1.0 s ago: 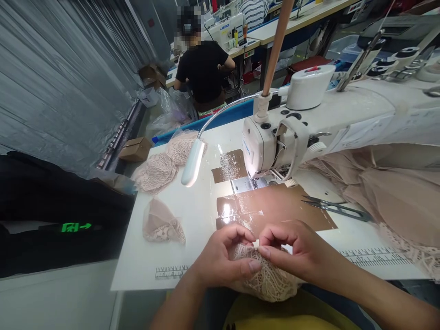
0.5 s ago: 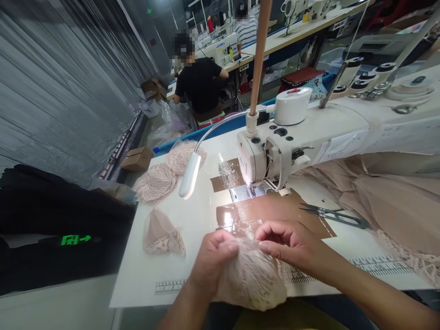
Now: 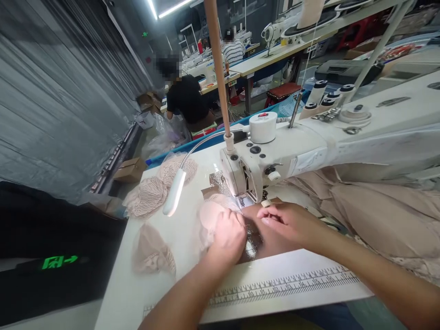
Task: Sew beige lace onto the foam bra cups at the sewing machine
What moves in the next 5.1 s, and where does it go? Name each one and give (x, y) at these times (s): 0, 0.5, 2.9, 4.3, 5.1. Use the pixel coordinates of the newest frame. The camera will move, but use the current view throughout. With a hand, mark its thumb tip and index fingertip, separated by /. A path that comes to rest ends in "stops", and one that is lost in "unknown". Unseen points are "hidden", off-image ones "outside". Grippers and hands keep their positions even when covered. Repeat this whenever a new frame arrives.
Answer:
beige lace-covered foam bra cup: (214, 223) (226, 232) (161, 246) stops
beige lace-covered foam bra cup: (153, 251) (153, 251) (142, 289) (244, 267) (251, 280)
left hand: (244, 218)/(245, 229) (240, 223)/(247, 224) (118, 289)/(131, 292) (216, 275)/(227, 265) (228, 295)/(234, 274)
right hand: (264, 217)/(260, 222) (259, 220)/(249, 224) (248, 266)/(233, 219) unknown

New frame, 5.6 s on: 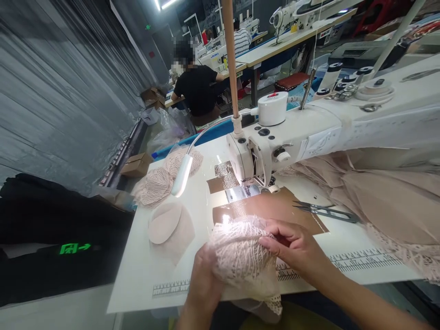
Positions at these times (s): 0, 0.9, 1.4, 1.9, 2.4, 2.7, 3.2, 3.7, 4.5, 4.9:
beige lace-covered foam bra cup: (245, 260) (257, 281) (247, 273) (248, 274) (251, 273) (252, 276) (252, 284) (212, 214) (230, 211) (231, 204)
left hand: (214, 244)/(227, 235) (232, 279)/(221, 233) (238, 271)/(231, 255) (238, 254)/(232, 257) (241, 254)/(231, 259) (242, 257)/(242, 256) (239, 245)/(234, 252) (232, 202)/(228, 211) (247, 206)/(253, 202) (246, 201)/(252, 200)
right hand: (260, 238)/(273, 251) (244, 259)/(248, 257) (241, 245)/(252, 256) (239, 251)/(247, 247) (240, 242)/(240, 239) (242, 245)/(252, 255) (250, 239)/(253, 245) (276, 209)/(274, 214) (266, 208)/(252, 205) (266, 205)/(249, 198)

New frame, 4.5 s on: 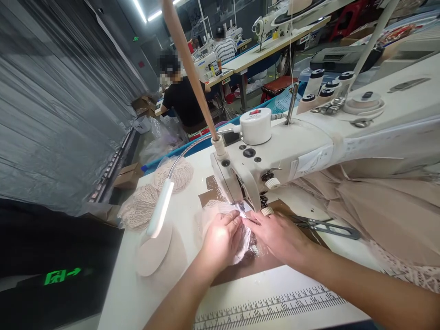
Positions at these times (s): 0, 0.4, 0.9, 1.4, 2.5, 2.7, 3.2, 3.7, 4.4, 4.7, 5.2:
beige lace-covered foam bra cup: (223, 231) (224, 223) (223, 220) (215, 222) (245, 263) (243, 257) (230, 243) (227, 241) stops
left hand: (241, 226)/(247, 220) (240, 220)/(246, 218) (235, 214)/(244, 214) (225, 229)/(237, 221) (245, 239)/(246, 217) (242, 236)/(246, 215) (226, 232)/(240, 219) (234, 236)/(236, 242) (243, 248)/(251, 241) (242, 248)/(251, 240) (248, 249)/(255, 242)
right hand: (262, 225)/(247, 222) (261, 222)/(243, 214) (266, 224)/(244, 215) (263, 222)/(245, 217) (267, 223)/(250, 220) (266, 223)/(250, 220) (264, 221)/(250, 219) (269, 232)/(258, 234) (287, 259)/(261, 252) (285, 258)/(262, 254) (278, 246)/(258, 241)

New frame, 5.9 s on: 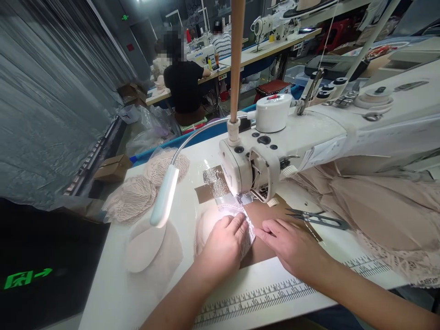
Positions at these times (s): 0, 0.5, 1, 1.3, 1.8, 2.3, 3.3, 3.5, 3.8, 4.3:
beige lace-covered foam bra cup: (223, 230) (224, 228) (224, 227) (220, 213) (214, 205) (208, 200) (233, 241) (235, 241) (234, 240) (233, 238)
left hand: (236, 241)/(247, 221) (237, 236)/(248, 219) (233, 237)/(243, 215) (226, 223)/(239, 206) (231, 216)/(242, 208) (226, 209)/(242, 203) (243, 228)/(241, 220) (246, 231)/(244, 213) (245, 230)/(243, 210) (245, 231)/(245, 222)
right hand: (281, 241)/(256, 232) (274, 236)/(255, 231) (274, 234)/(256, 232) (263, 222)/(249, 220) (263, 214)/(246, 213) (258, 210)/(242, 209) (260, 209)/(247, 209) (262, 211)/(246, 212) (259, 214)/(245, 215) (258, 214)/(248, 218)

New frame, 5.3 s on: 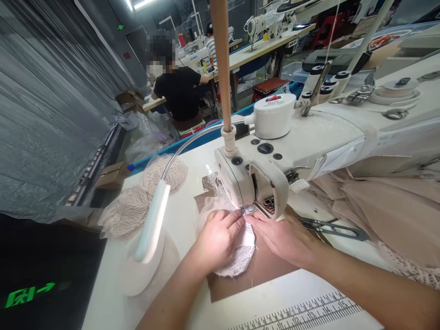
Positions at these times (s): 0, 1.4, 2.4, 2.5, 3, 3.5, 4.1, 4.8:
beige lace-covered foam bra cup: (228, 238) (218, 222) (217, 219) (217, 219) (216, 221) stops
left hand: (233, 235)/(246, 221) (246, 243)/(247, 224) (241, 234)/(243, 231) (240, 234)/(244, 229) (247, 238)/(247, 221) (244, 234)/(242, 228) (242, 234)/(240, 221) (246, 239)/(249, 231)
right hand: (262, 224)/(246, 220) (261, 217)/(250, 216) (264, 224)/(245, 222) (264, 226)/(244, 222) (264, 223)/(247, 219) (269, 231)/(248, 227) (267, 223)/(247, 217) (265, 228)/(250, 227)

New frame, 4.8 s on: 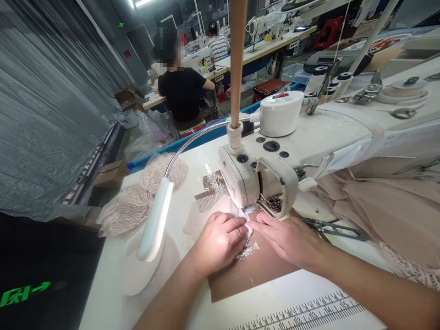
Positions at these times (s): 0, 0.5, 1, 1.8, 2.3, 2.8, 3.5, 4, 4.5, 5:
beige lace-covered foam bra cup: (148, 270) (148, 270) (148, 270) (148, 270) (148, 270) (185, 271) (247, 274) (256, 271) (251, 264) (249, 262)
beige lace-covered foam bra cup: (216, 223) (216, 224) (217, 224) (204, 209) (195, 206) (193, 210) stops
left hand: (248, 238)/(250, 230) (250, 247)/(251, 231) (250, 243)/(254, 235) (226, 216)/(231, 208) (202, 217)/(203, 202) unknown
right hand: (266, 228)/(251, 227) (265, 223)/(247, 219) (267, 230)/(251, 229) (262, 226)/(246, 223) (258, 227)/(246, 222) (259, 227)/(247, 225) (260, 246)/(270, 253) (261, 232)/(254, 232) (259, 229)/(249, 221) (257, 224)/(251, 220)

